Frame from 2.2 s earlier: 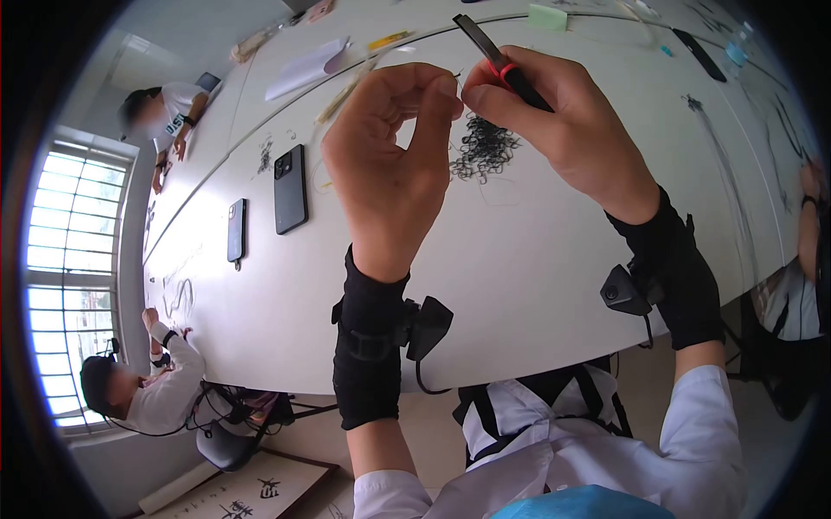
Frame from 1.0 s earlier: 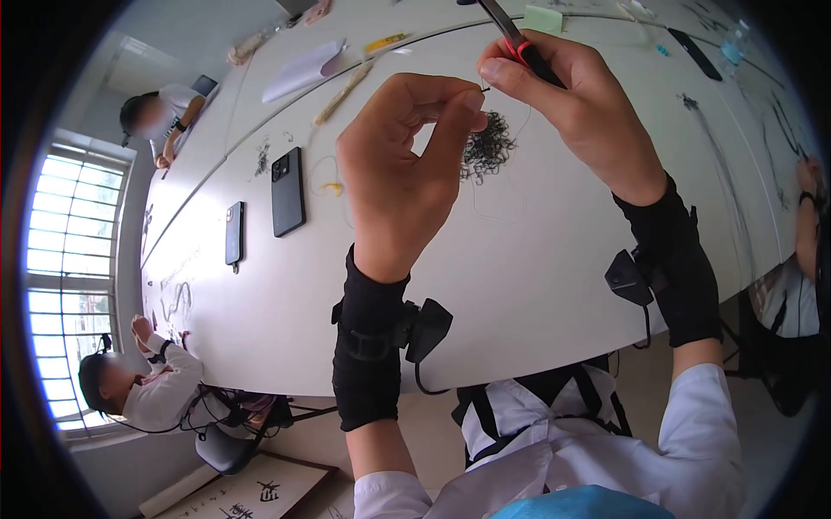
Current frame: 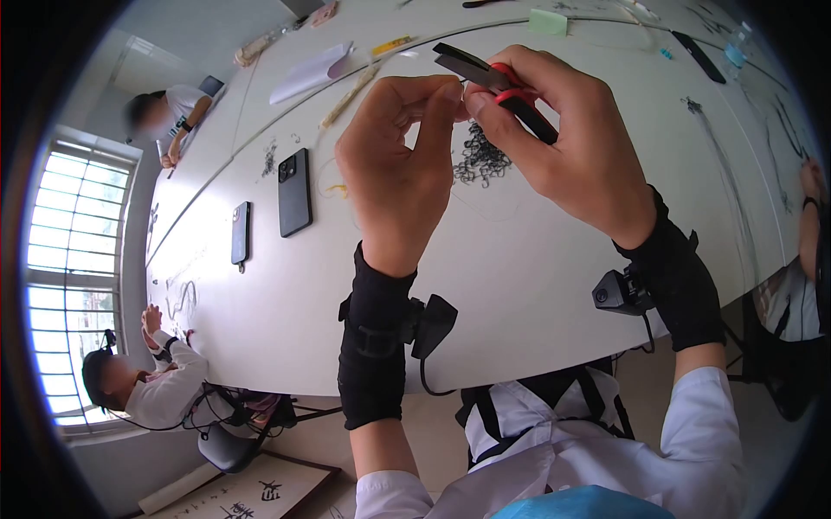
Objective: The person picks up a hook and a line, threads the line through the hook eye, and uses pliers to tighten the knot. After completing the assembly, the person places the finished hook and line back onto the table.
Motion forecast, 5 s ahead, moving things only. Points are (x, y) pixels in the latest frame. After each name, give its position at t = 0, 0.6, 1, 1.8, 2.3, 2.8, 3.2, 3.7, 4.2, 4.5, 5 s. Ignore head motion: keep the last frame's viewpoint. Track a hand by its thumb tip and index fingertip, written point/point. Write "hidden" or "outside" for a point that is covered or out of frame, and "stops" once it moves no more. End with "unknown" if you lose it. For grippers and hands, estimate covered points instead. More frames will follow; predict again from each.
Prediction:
red and black pliers: (500, 82) (501, 80) (524, 48) (516, 64) (513, 63) (512, 64) (495, 80) (519, 66) (505, 74) (514, 65) (514, 64)
small black fishing hook: (462, 82) (462, 79) (497, 95) (490, 92) (471, 84) (465, 81) (458, 80) (486, 88) (464, 89) (472, 88) (483, 91)
thin clear fishing line: hidden hidden (532, 127) (517, 180) (507, 212) (511, 204) hidden hidden hidden hidden hidden
left hand: (454, 91)/(450, 91) (457, 92)/(450, 93) (485, 106)/(479, 102) (481, 109)/(472, 103) (463, 95)/(453, 86) (457, 91)/(452, 87) (451, 89)/(447, 92) (478, 101)/(470, 94) (462, 97)/(450, 92) (468, 97)/(457, 92) (472, 100)/(471, 87)
right hand: (477, 105)/(489, 90) (478, 103)/(488, 93) (492, 77)/(496, 78) (492, 86)/(487, 99) (484, 79)/(484, 111) (480, 84)/(478, 102) (474, 104)/(484, 90) (498, 85)/(494, 104) (489, 97)/(473, 110) (489, 83)/(480, 106) (493, 82)/(493, 92)

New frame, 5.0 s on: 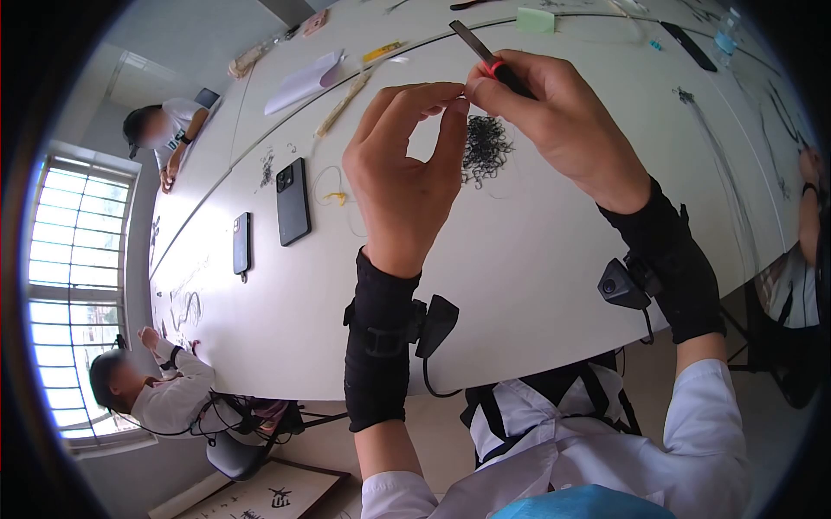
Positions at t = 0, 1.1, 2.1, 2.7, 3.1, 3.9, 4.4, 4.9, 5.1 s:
red and black pliers: (495, 66) (505, 67) (488, 71) (481, 113) (459, 98) (450, 97) (474, 85) (691, 44) (736, 55)
small black fishing hook: (465, 95) (417, 85) (466, 96) (423, 82) (421, 82) (418, 79) (426, 86) (410, 93) (411, 94)
thin clear fishing line: hidden (465, 94) (522, 171) (441, 110) (439, 107) (436, 107) (440, 78) (497, 44) (499, 45)
left hand: (455, 104)/(453, 92) (409, 95)/(420, 93) (461, 104)/(459, 102) (413, 93)/(417, 86) (414, 92)/(416, 86) (413, 89)/(416, 87) (419, 94)/(430, 96) (402, 99)/(411, 105) (401, 101)/(413, 99)
right hand: (474, 86)/(476, 95) (481, 82)/(503, 98) (477, 96)/(487, 102) (467, 86)/(470, 146) (454, 94)/(480, 158) (450, 101)/(476, 161) (477, 92)/(509, 138) (689, 19)/(686, 42) (732, 35)/(727, 51)

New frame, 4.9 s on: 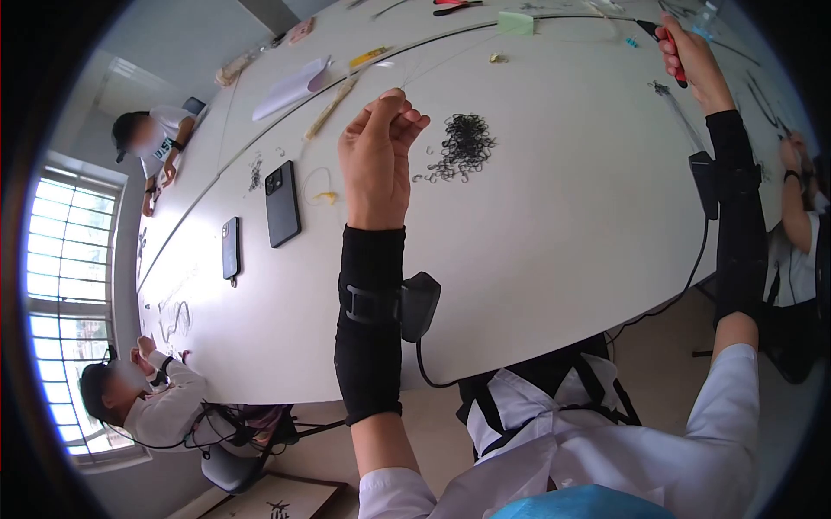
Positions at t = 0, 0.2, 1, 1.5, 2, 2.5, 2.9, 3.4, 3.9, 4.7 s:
red and black pliers: (663, 38) (709, 46) (626, 31) (495, 57) (490, 65) (528, 64) (508, 93) (478, 99) (481, 71) (491, 82)
small black fishing hook: (401, 90) (402, 91) (441, 79) (464, 83) (463, 89) (433, 83) (425, 72) (432, 76) (425, 74) (470, 102)
thin clear fishing line: (480, 44) (482, 46) (467, 89) (447, 53) (444, 61) (456, 89) (450, 78) (450, 94) (438, 57) hidden
left hand: (394, 94)/(402, 100) (393, 97)/(404, 95) (433, 84)/(445, 89) (446, 89)/(467, 99) (445, 93)/(465, 97) (427, 91)/(441, 100) (414, 79)/(426, 79) (426, 80)/(425, 83) (414, 82)/(424, 80) (456, 109)/(456, 85)
right hand: (661, 15)/(658, 36) (705, 27)/(700, 42) (601, 33)/(617, 59) (471, 75)/(482, 99) (471, 88)/(478, 98) (516, 72)/(532, 77) (508, 75)/(507, 123) (473, 82)/(478, 136) (464, 89)/(473, 119) (494, 89)/(488, 126)

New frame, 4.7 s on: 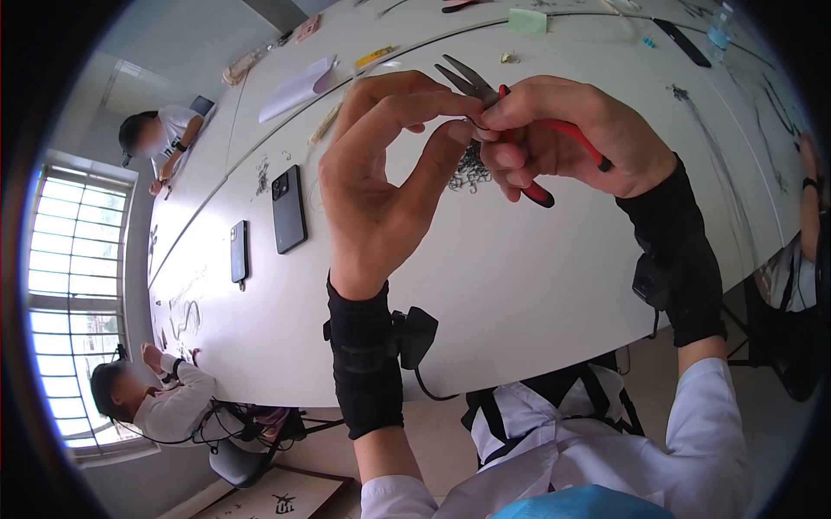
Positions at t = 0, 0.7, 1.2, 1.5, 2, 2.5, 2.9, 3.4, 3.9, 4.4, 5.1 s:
red and black pliers: (496, 100) (477, 92) (441, 109) (442, 109) (441, 113) (494, 76) (493, 78) (493, 84) (494, 88) (491, 89) hidden
small black fishing hook: (473, 122) (407, 87) (407, 86) (406, 87) (409, 91) (457, 105) (459, 110) (463, 116) (464, 121) (464, 122) hidden
left hand: (457, 130)/(457, 102) (401, 103)/(391, 99) (404, 105)/(392, 100) (405, 105)/(394, 100) (407, 106)/(394, 105) (445, 120)/(443, 97) (445, 124)/(442, 104) (442, 128)/(443, 114) (447, 134)/(442, 123) (451, 133)/(441, 122) (551, 206)/(555, 203)
right hand: (499, 109)/(493, 150) (476, 114)/(503, 150) (441, 127)/(472, 168) (444, 126)/(474, 168) (439, 130)/(475, 174) (478, 89)/(490, 133) (477, 98)/(498, 136) (477, 102)/(500, 145) (477, 111)/(497, 146) (478, 111)/(495, 148) unknown

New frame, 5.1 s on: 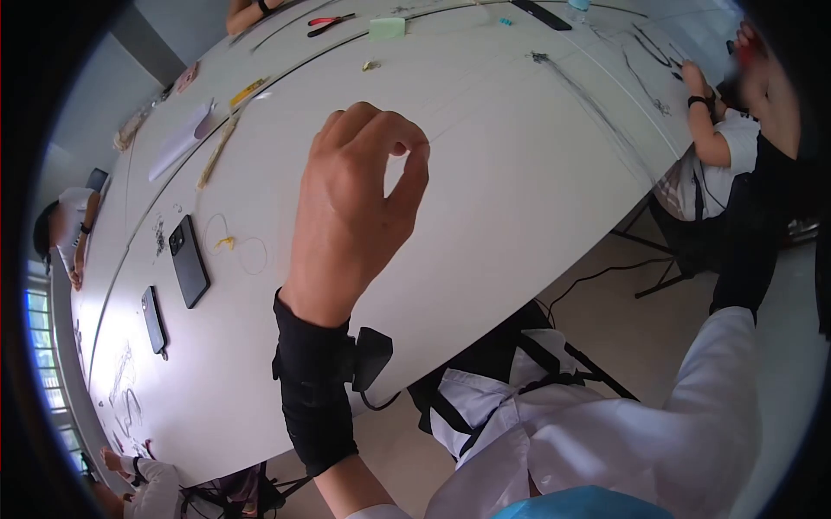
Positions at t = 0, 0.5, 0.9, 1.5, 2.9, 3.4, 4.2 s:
red and black pliers: (749, 54) (738, 57) (545, 43) (545, 39) (274, 244) (259, 250) (265, 276)
thin clear fishing line: (448, 128) (622, 217) hidden hidden hidden hidden hidden
left hand: (415, 159)/(417, 153) (544, 292)/(549, 280) (346, 233)/(355, 229) (247, 277)/(240, 262) (247, 265)/(245, 261) (220, 275)/(217, 257) (224, 277)/(220, 255)

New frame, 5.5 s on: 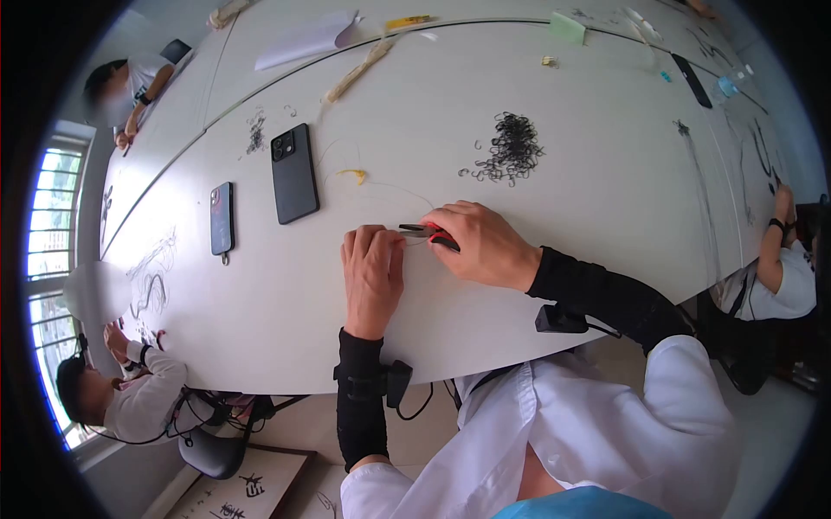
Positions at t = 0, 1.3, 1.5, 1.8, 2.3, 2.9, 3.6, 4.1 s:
red and black pliers: (431, 232) (433, 204) (425, 210) (462, 201) (441, 206) (419, 201) (389, 169) (375, 168)
left hand: (396, 247)/(396, 240) (411, 250)/(413, 245) (361, 213)/(363, 194) (364, 199)/(365, 176) (360, 196)/(358, 174) (359, 192)/(363, 171) (349, 183)/(351, 176) (352, 184)/(352, 176)
right hand: (436, 245)/(429, 225) (441, 218)/(452, 214) (436, 222)/(446, 219) (460, 217)/(476, 212) (447, 217)/(459, 213) (430, 211)/(440, 209) (390, 181)/(393, 169) (384, 181)/(390, 173)

